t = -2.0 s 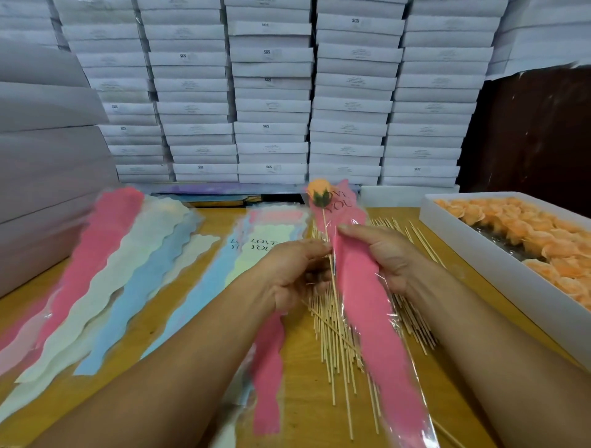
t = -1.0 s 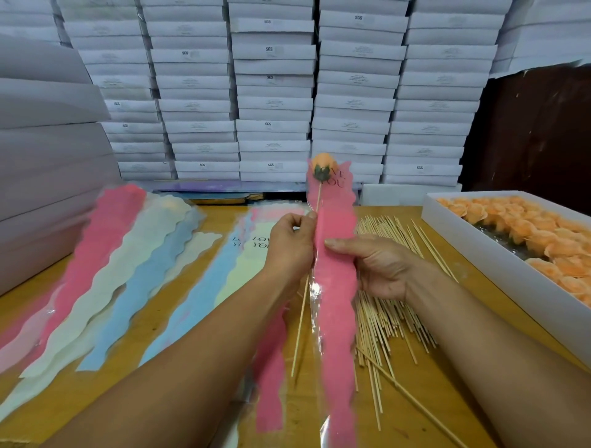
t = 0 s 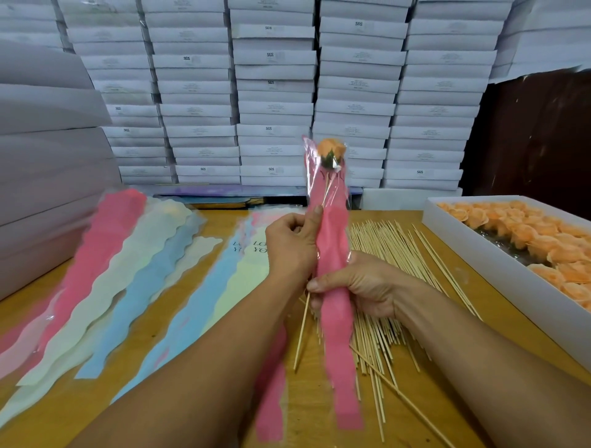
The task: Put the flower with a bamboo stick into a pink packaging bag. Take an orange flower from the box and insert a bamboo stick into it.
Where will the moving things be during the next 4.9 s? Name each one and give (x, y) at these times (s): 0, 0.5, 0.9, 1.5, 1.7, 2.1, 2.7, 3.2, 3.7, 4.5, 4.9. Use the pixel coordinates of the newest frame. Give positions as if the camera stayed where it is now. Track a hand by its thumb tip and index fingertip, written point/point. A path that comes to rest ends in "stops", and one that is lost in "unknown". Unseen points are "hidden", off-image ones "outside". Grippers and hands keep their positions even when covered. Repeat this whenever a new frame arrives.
pink packaging bag: (335, 286) (151, 258) (88, 296) (116, 265) stops
orange flower on a bamboo stick: (331, 161) (197, 162) (145, 221) stops
orange flower head: hidden hidden hidden hidden hidden hidden hidden hidden (417, 250) (341, 219) (343, 222)
left hand: (318, 203)/(315, 233) (168, 193)/(167, 199) (111, 244)/(95, 256) (360, 227)/(349, 231) (376, 236)/(364, 231) (372, 239)/(363, 233) (369, 241)/(361, 238) (366, 240)/(359, 240) (407, 254)/(385, 217) (345, 222)/(334, 216) (336, 223)/(326, 210)
right hand: (306, 295)/(305, 281) (323, 253)/(311, 260) (358, 235)/(354, 238) (377, 231)/(373, 234) (375, 240)/(371, 237) (460, 218)/(461, 221) (540, 249)/(550, 233) (559, 229)/(562, 218) (407, 230)/(420, 236) (369, 257)/(376, 252) (381, 253)/(378, 260)

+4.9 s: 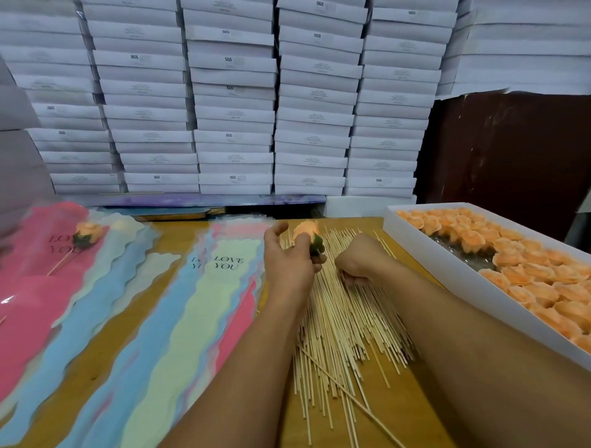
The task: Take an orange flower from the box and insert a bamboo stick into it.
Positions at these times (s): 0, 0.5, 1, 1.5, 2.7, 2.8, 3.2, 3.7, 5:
orange flower head: (308, 236) (302, 230) (288, 214) (285, 215) (287, 212) stops
bamboo stick: hidden (359, 293) (378, 312) (378, 323) (380, 330) (380, 330) (380, 328) (382, 329) (386, 328)
bamboo stick: (332, 379) (332, 379) (284, 402) (276, 411) (276, 415) stops
left hand: (302, 236)/(292, 223) (293, 231)/(296, 214) (289, 214)/(303, 215) (290, 209)/(299, 214) stops
right hand: (347, 263)/(344, 271) (340, 242)/(333, 246) (342, 240)/(324, 237) (326, 240)/(305, 218) (321, 250)/(298, 217) (322, 249)/(299, 216) stops

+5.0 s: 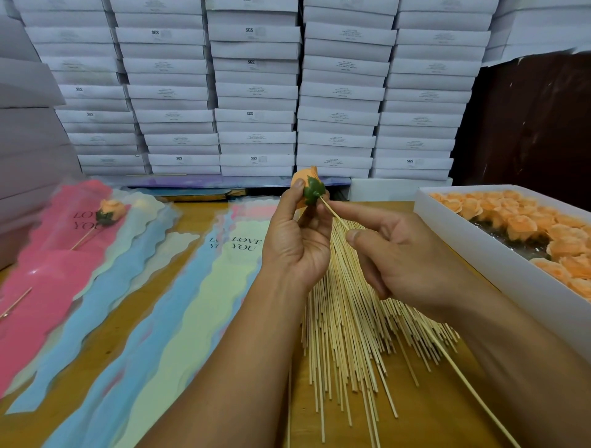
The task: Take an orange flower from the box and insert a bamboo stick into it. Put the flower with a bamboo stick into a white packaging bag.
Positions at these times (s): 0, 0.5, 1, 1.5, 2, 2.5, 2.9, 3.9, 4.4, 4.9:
orange flower head: (308, 185) (308, 184) (318, 187) (349, 184) (367, 199) (352, 210) (349, 212) (354, 207) (341, 199) (326, 208)
bamboo stick: (417, 320) (421, 321) (420, 322) (434, 309) (432, 324) (423, 327) (421, 327) (392, 326) (387, 327) (392, 331)
white LOVE YOU packaging bag: (212, 305) (212, 305) (212, 305) (212, 305) (212, 305) (196, 326) (203, 339) (334, 377) (333, 357) (337, 376)
bamboo stick: (289, 406) (289, 408) (291, 384) stops
left hand: (312, 184)/(319, 186) (313, 184)/(320, 187) (321, 189)/(305, 180) (344, 210)/(339, 212) (358, 239)/(350, 245) (250, 253)/(230, 234) (244, 254)/(237, 255) (374, 280)/(346, 265) (317, 227)/(293, 211) (302, 249)/(299, 228)
right hand: (349, 226)/(320, 191) (350, 226)/(321, 190) (350, 226)/(324, 203) (374, 220)/(359, 228) (378, 235)/(369, 245) (369, 241)/(354, 251) (367, 244)/(352, 252) (356, 244)/(346, 252) (353, 251)/(341, 261) (352, 267)/(339, 278)

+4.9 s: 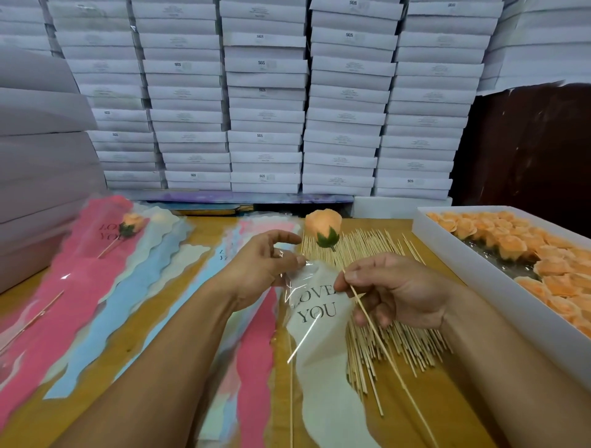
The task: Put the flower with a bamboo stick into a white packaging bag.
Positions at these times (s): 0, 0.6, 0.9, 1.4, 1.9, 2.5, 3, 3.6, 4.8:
orange flower head: (323, 227) (325, 228) (324, 236) (364, 213) (392, 168) (377, 162) (348, 177) (302, 225) (318, 237)
bamboo stick: (379, 337) (388, 342) (397, 344) (386, 318) (352, 235) (354, 235) (330, 255) (327, 318) (339, 317)
white LOVE YOU packaging bag: (328, 374) (321, 381) (318, 389) (312, 396) (322, 412) (318, 414) (325, 410) (347, 391) (350, 402)
left hand: (303, 262)/(301, 243) (299, 272)/(299, 266) (303, 272)/(305, 271) (299, 279)/(307, 284) (309, 283)/(309, 285) (314, 294)/(317, 295) (316, 289)/(319, 291) (309, 263)/(309, 268) (321, 264)/(323, 262)
right hand: (344, 279)/(334, 289) (347, 274)/(334, 281) (349, 276)/(338, 284) (363, 238)/(357, 245) (374, 193)/(368, 194) (367, 191)/(362, 191) (341, 204)/(337, 209) (311, 265)/(304, 266) (321, 242)/(324, 260)

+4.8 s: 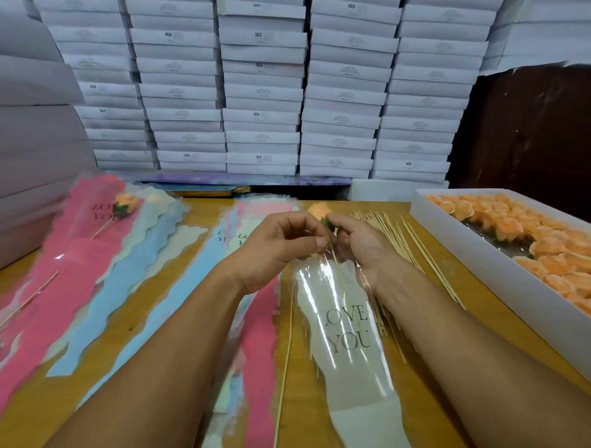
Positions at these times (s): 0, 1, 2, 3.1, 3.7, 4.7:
orange flower head: (320, 216) (324, 227) (305, 250) (305, 205) (322, 192) (142, 181)
bamboo stick: (342, 296) (346, 310) (311, 300) (309, 246) (318, 233) hidden
white LOVE YOU packaging bag: (356, 374) (344, 367) (320, 345) (330, 319) (324, 307) (101, 282)
white LOVE YOU packaging bag: hidden hidden hidden (201, 305) (119, 315) (119, 315)
left hand: (326, 243)/(327, 241) (318, 242)/(318, 241) (292, 214)/(296, 215) (283, 215)/(277, 224) (325, 271)/(321, 265) (130, 234)/(120, 220)
right hand: (323, 222)/(328, 239) (333, 227)/(322, 221) (310, 263)/(315, 287) (310, 267)/(309, 268) (313, 250)/(313, 251) (317, 243)/(309, 260)

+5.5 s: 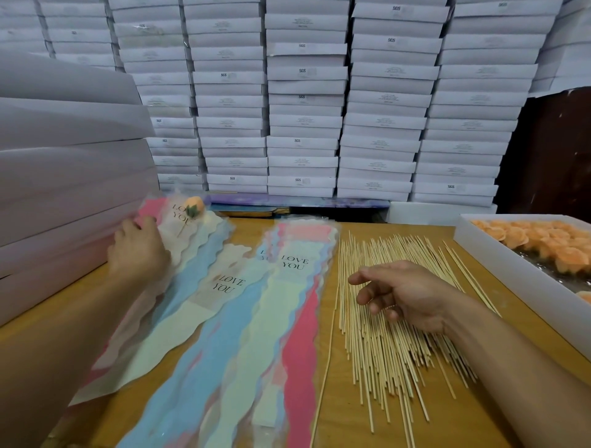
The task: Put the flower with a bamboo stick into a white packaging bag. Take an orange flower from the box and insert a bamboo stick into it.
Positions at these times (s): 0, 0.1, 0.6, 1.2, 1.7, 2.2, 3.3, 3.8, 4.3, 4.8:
orange flower head: (194, 207) (195, 208) (250, 235) stops
white LOVE YOU packaging bag: (152, 286) (170, 269) (175, 279) stops
white LOVE YOU packaging bag: (180, 328) (180, 328) (200, 324) (248, 314) (244, 312) stops
orange flower head: hidden hidden hidden hidden hidden hidden hidden hidden (533, 220) (425, 241)
left hand: (157, 252)/(148, 229) (157, 245)/(165, 225) (246, 269)/(257, 271) (315, 237)/(282, 245) (363, 174)/(364, 180) (392, 242)/(392, 236) (446, 254)/(444, 247) (445, 257)/(445, 250) (465, 255)/(450, 241) (437, 237)/(434, 240)
right hand: (357, 269)/(349, 283) (357, 269)/(350, 283) (358, 268)/(350, 282) (385, 249)/(373, 258) (381, 257)/(372, 261) (422, 247)/(414, 247) (579, 271)/(587, 254) (588, 263)/outside (533, 228)/(546, 221) (445, 220)/(444, 238)

